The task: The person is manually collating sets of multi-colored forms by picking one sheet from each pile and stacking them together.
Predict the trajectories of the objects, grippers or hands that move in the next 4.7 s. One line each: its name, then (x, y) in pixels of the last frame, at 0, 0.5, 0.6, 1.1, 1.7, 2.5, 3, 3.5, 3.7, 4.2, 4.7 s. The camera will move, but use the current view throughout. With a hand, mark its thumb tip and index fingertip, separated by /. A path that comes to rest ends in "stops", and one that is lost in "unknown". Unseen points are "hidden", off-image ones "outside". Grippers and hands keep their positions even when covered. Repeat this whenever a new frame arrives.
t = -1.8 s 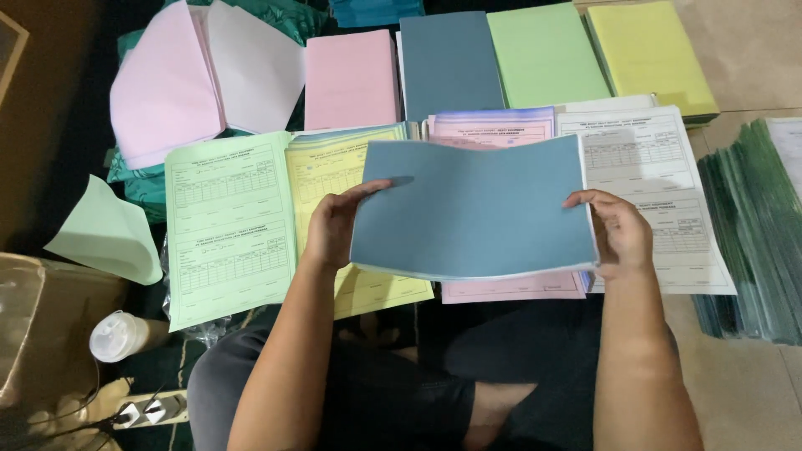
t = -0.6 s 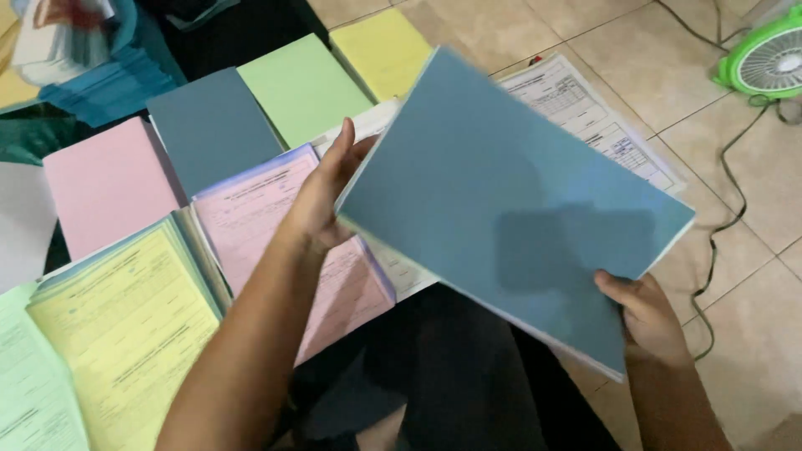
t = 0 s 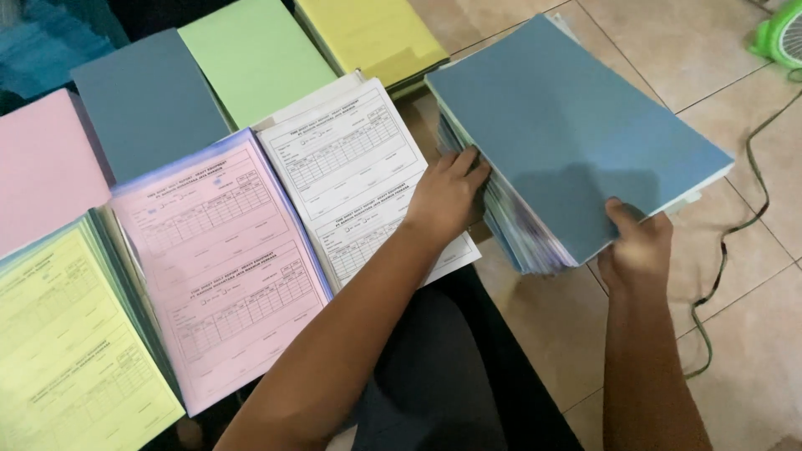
blue cover sheet with gathered forms: (574, 135) (576, 136) (572, 134) (563, 139) (557, 131) (556, 130) (557, 126) (554, 133) (550, 123) (582, 122) (412, 191)
stack of collated forms: (571, 143) (569, 146) (565, 144) (546, 151) stops
left hand: (470, 196)/(484, 160) (468, 199)/(490, 158) (468, 203)/(488, 158) (488, 216)/(505, 185) (498, 236)/(516, 209) (497, 236)/(519, 205) (497, 236)/(517, 206) (525, 303)/(545, 284) outside/(610, 437) (379, 316)/(376, 299) (409, 309)/(387, 292)
right hand: (617, 206)/(621, 190) (624, 210)/(625, 199) (646, 206)/(627, 227) (558, 225)/(576, 204) (541, 236)/(573, 209) (541, 234)/(577, 210) (563, 217)/(576, 211) (573, 246)/(578, 211) (582, 235)/(591, 194) (624, 218)/(646, 206) (432, 293)/(417, 262)

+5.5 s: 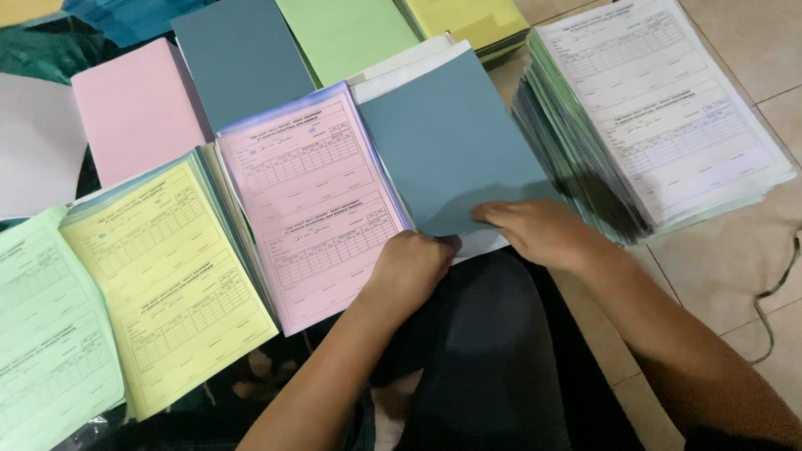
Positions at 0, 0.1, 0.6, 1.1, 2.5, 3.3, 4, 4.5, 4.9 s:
blue cover sheet with gathered forms: (457, 148) (455, 150) (454, 142) (283, 215) (120, 231) (134, 268) outside (54, 275) (411, 101)
left hand: (449, 257)/(443, 264) (447, 253)/(440, 264) (330, 293)/(316, 282) (298, 325)/(303, 328) (224, 376)/(207, 355) (77, 415)/(58, 398) (12, 445)/outside (32, 387)/outside (454, 260)/(438, 255)
right hand: (492, 232)/(477, 212) (487, 237)/(475, 210) (522, 195)/(533, 184) (343, 282)/(323, 277) (209, 293)/(188, 285) (195, 293)/(220, 276) (55, 409)/(77, 386) (157, 265)/(185, 273) (485, 140)/(475, 117)

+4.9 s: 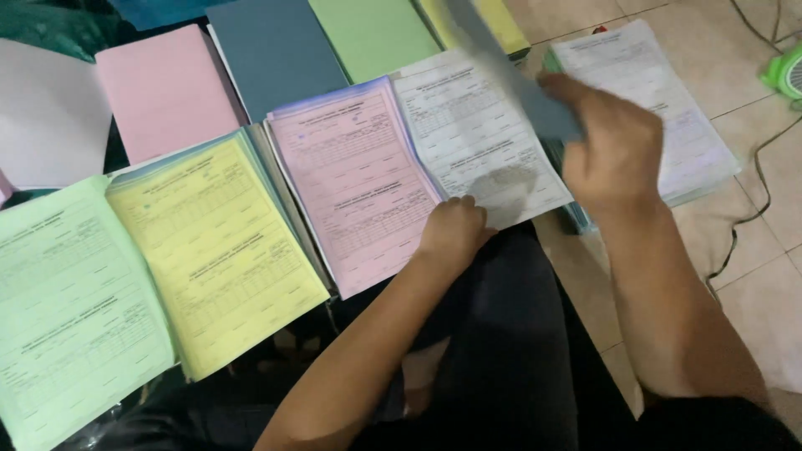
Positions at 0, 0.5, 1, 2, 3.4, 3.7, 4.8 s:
blue cover sheet with gathered forms: (514, 75) (487, 127) (392, 117) (174, 214) (99, 217) (513, 66) (499, 127)
left hand: (485, 230)/(470, 226) (491, 208)/(490, 208) (387, 291)/(379, 276) (227, 347)/(220, 348) (86, 306)/(44, 292) (450, 219)/(449, 215) (488, 211)/(490, 206)
right hand: (575, 108)/(564, 91) (508, 209)/(502, 190) (443, 194)/(414, 186) (252, 282)/(234, 276) (219, 198)/(234, 208) (589, 34)/(579, 51) (526, 192)/(521, 189)

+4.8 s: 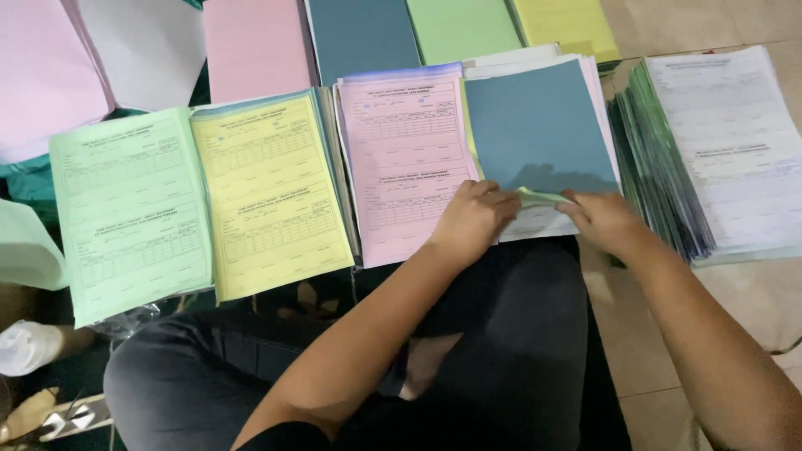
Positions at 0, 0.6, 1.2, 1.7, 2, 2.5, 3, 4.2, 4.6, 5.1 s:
blue cover sheet with gathered forms: (539, 132) (470, 97) (378, 162) (233, 209) (231, 201) (108, 228) (246, 131) (571, 117) (415, 168) (391, 165)
left hand: (507, 212)/(509, 207) (394, 268)/(379, 263) (298, 276)/(290, 260) (239, 307)/(230, 304) (159, 300)/(147, 287) (111, 332)/(113, 330) (305, 280)/(308, 269) (421, 254)/(412, 233) (409, 275)/(398, 268) (276, 285)/(263, 269)
right hand: (562, 204)/(559, 201) (546, 164)/(517, 135) (430, 212)/(449, 214) (274, 277)/(265, 261) (280, 241)/(305, 242) (148, 300)/(152, 283) (351, 133)/(381, 133) (595, 162)/(593, 158) (442, 242)/(421, 231) (439, 183)/(443, 177)

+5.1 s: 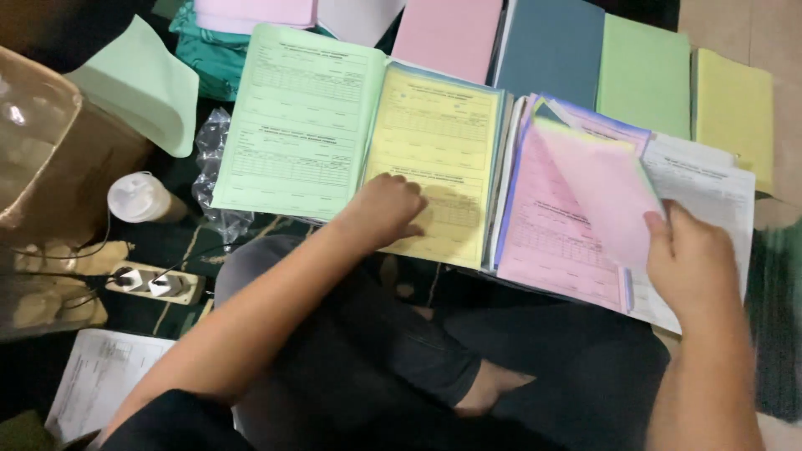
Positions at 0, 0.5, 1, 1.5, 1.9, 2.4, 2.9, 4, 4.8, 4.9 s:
blue cover sheet with gathered forms: (599, 182) (441, 143) (439, 139) (301, 97) (309, 100) (320, 106) (431, 93) (746, 218) (606, 184) (607, 174)
left hand: (420, 231)/(414, 210) (385, 242)/(382, 227) (344, 190)/(340, 179) (263, 207)/(262, 192) (255, 196)/(258, 187) (256, 184)/(257, 180) (404, 182)/(419, 171) (678, 278)/(682, 274) (563, 251)/(559, 247) (487, 233)/(489, 214)
right hand: (647, 223)/(648, 218) (440, 222)/(429, 209) (471, 194)/(488, 203) (322, 177)/(311, 163) (309, 177)/(307, 170) (304, 185)/(308, 171) (480, 122)/(472, 146) (755, 302)/(750, 289) (607, 278)/(611, 266) (646, 247)/(655, 254)

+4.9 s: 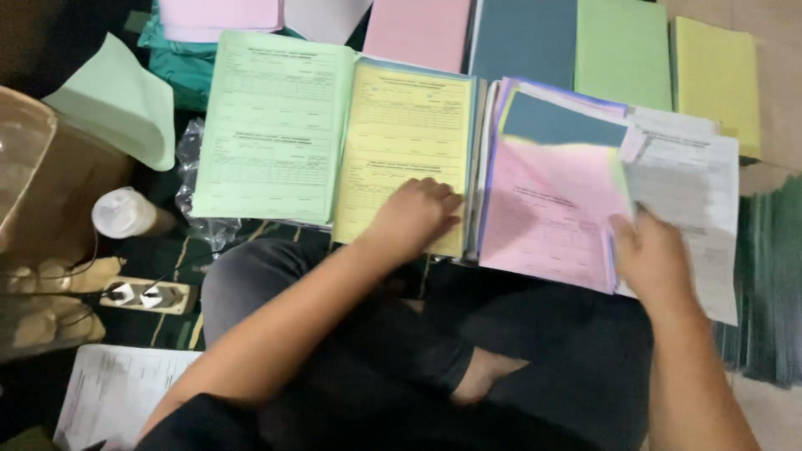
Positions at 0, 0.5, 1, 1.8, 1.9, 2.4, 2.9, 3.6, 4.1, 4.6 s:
blue cover sheet with gathered forms: (566, 157) (390, 145) (390, 149) (390, 148) (392, 149) (389, 152) (295, 58) (332, 68) (801, 148) (702, 203)
left hand: (455, 226)/(454, 208) (367, 249)/(360, 233) (368, 240)/(363, 234) (358, 225)/(358, 225) (360, 226)/(360, 224) (368, 216)/(363, 217) (241, 233)/(236, 201) (374, 218)/(386, 190) (636, 305)/(634, 290) (633, 297)/(618, 283)
right hand: (610, 223)/(620, 229) (414, 219)/(400, 205) (405, 223)/(401, 210) (406, 243)/(410, 215) (406, 244)/(410, 214) (399, 239)/(409, 214) (354, 136)/(346, 119) (394, 122)/(398, 130) (792, 222)/(777, 192) (683, 278)/(671, 270)

